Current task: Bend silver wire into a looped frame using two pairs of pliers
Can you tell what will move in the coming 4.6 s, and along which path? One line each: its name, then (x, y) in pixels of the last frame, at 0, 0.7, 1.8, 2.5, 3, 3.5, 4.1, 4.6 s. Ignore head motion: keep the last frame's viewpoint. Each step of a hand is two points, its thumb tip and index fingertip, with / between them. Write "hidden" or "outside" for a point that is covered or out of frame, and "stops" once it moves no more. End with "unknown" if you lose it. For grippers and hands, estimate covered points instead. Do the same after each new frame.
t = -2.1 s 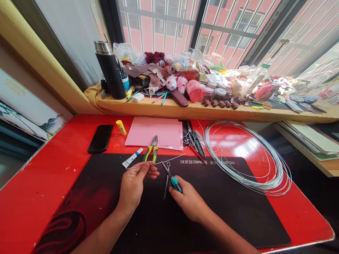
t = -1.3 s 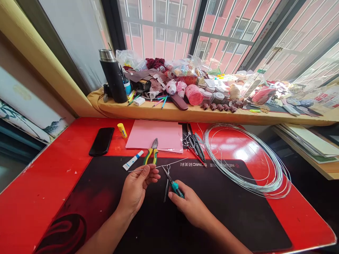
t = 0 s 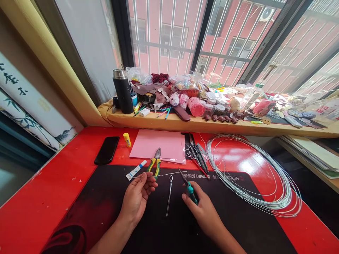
teal-handled needle-nose pliers: (189, 188) (192, 176) stops
cut length of silver wire: (158, 176) (157, 173) (162, 182) (163, 180) (166, 181) stops
left hand: (149, 172)/(151, 174) (146, 171)/(148, 172) (156, 176)/(159, 180) (154, 176)/(156, 178) (157, 178)/(160, 180) (161, 179)/(162, 181) stops
right hand: (183, 193)/(184, 187) (191, 182)/(193, 172) (188, 183)/(185, 179) (183, 180)/(181, 181) (180, 179)/(176, 181) (182, 178)/(179, 181) (181, 180)/(178, 184) (181, 180)/(178, 184)

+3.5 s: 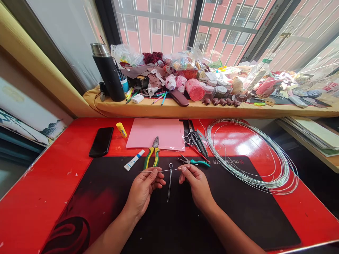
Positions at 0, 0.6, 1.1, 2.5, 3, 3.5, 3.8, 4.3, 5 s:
cut length of silver wire: (167, 170) (166, 172) (167, 171) (164, 175) (167, 179) (167, 178) (167, 179) (168, 178) (169, 175)
left hand: (159, 169)/(161, 170) (162, 171)/(162, 171) (162, 170)/(161, 169) (158, 176)/(159, 178) (161, 179)/(162, 183) (161, 179)/(161, 182) (163, 179)/(162, 183) (162, 178)/(162, 181) (159, 176)/(160, 178)
right hand: (182, 166)/(178, 169) (181, 168)/(178, 172) (181, 168)/(178, 172) (180, 176)/(176, 177) (176, 178)/(171, 177) (174, 179)/(170, 180) (174, 180)/(171, 181) (178, 176)/(175, 177) (184, 173)/(180, 172)

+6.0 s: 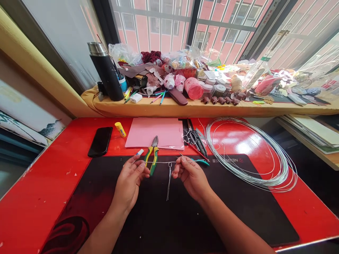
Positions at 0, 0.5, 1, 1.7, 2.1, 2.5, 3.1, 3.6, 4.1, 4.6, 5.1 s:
cut length of silver wire: (163, 162) (162, 171) stops
left hand: (146, 163)/(142, 155) (161, 169)/(161, 170) (161, 170)/(160, 172) (161, 169)/(160, 173) stops
right hand: (182, 157)/(177, 163) (170, 165)/(166, 171) (168, 168)/(166, 173) (169, 169)/(168, 173) (169, 169)/(169, 174) (169, 169)/(169, 174) (168, 169)/(170, 175) (168, 169)/(169, 175) (168, 170)/(168, 175) (168, 170)/(169, 176) (166, 173)/(166, 175)

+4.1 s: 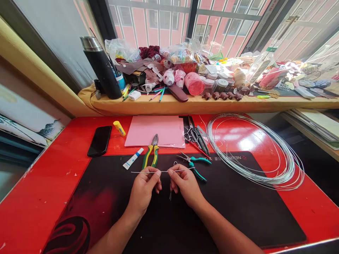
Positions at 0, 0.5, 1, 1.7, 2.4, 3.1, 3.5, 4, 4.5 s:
cut length of silver wire: (163, 171) (162, 172) (163, 172) (164, 174) (163, 172) (163, 172) (163, 172) (162, 174) (151, 166)
left hand: (162, 170)/(160, 174) (162, 170)/(159, 174) (162, 170)/(159, 175) (161, 170)/(158, 175) (162, 170)/(159, 174) (162, 170)/(159, 175) (162, 171)/(159, 174) (162, 171)/(158, 174) (149, 165)/(145, 169)
right hand: (168, 169)/(169, 175) (168, 169)/(170, 175) (167, 172)/(166, 174) (166, 174)/(164, 175) (167, 172)/(164, 173) (167, 172)/(164, 174) (167, 172)/(164, 174) (166, 173)/(163, 174) (190, 157)/(184, 160)

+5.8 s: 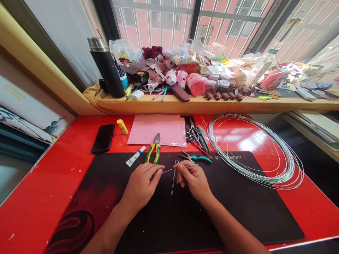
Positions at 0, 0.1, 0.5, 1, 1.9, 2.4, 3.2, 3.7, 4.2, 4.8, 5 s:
cut length of silver wire: (165, 171) (166, 171) (167, 171) (166, 182) (167, 185) (168, 185) (170, 188) (168, 192) (171, 173) (169, 178) (172, 185)
left hand: (163, 172)/(168, 168) (165, 175)/(170, 171) (164, 176)/(169, 178) (169, 182)/(168, 191) (171, 182)/(171, 191) (171, 186)/(170, 193) (166, 193)/(170, 196) (168, 195)/(171, 198) (168, 171)/(172, 171) (171, 169)/(171, 180) (175, 172)/(173, 185)
right hand: (178, 164)/(174, 169) (177, 164)/(172, 170) (174, 166)/(170, 170) (173, 167)/(170, 170) (174, 166)/(172, 171) (174, 168)/(175, 176) (173, 173)/(177, 181) (166, 177)/(170, 186) (176, 165)/(177, 175) (174, 174)/(169, 165) (179, 185)/(165, 163)

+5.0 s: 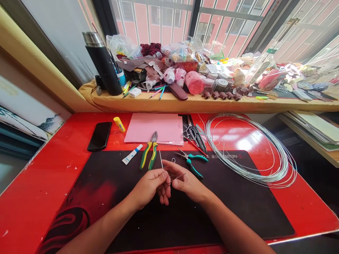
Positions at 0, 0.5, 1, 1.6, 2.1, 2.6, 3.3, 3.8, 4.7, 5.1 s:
cut length of silver wire: (167, 183) (168, 184) (170, 185) (171, 183) (170, 180) (159, 181) (155, 166) (151, 161) (157, 161) (157, 161)
left hand: (171, 170)/(169, 183) (172, 172)/(169, 185) (175, 176)/(170, 189) (175, 176)/(171, 191) (173, 172)/(173, 183) (167, 173)/(172, 179) (158, 160)/(162, 164) (157, 162)/(161, 166) (160, 161)/(167, 164) (159, 160)/(167, 163)
right hand: (173, 183)/(161, 161) (179, 184)/(164, 162) (179, 176)/(168, 166) (177, 170)/(171, 166) (179, 174)/(171, 164) (180, 180)/(169, 161) (170, 184)/(167, 158) (176, 168)/(165, 168) (167, 174)/(165, 182) (163, 176)/(162, 186)

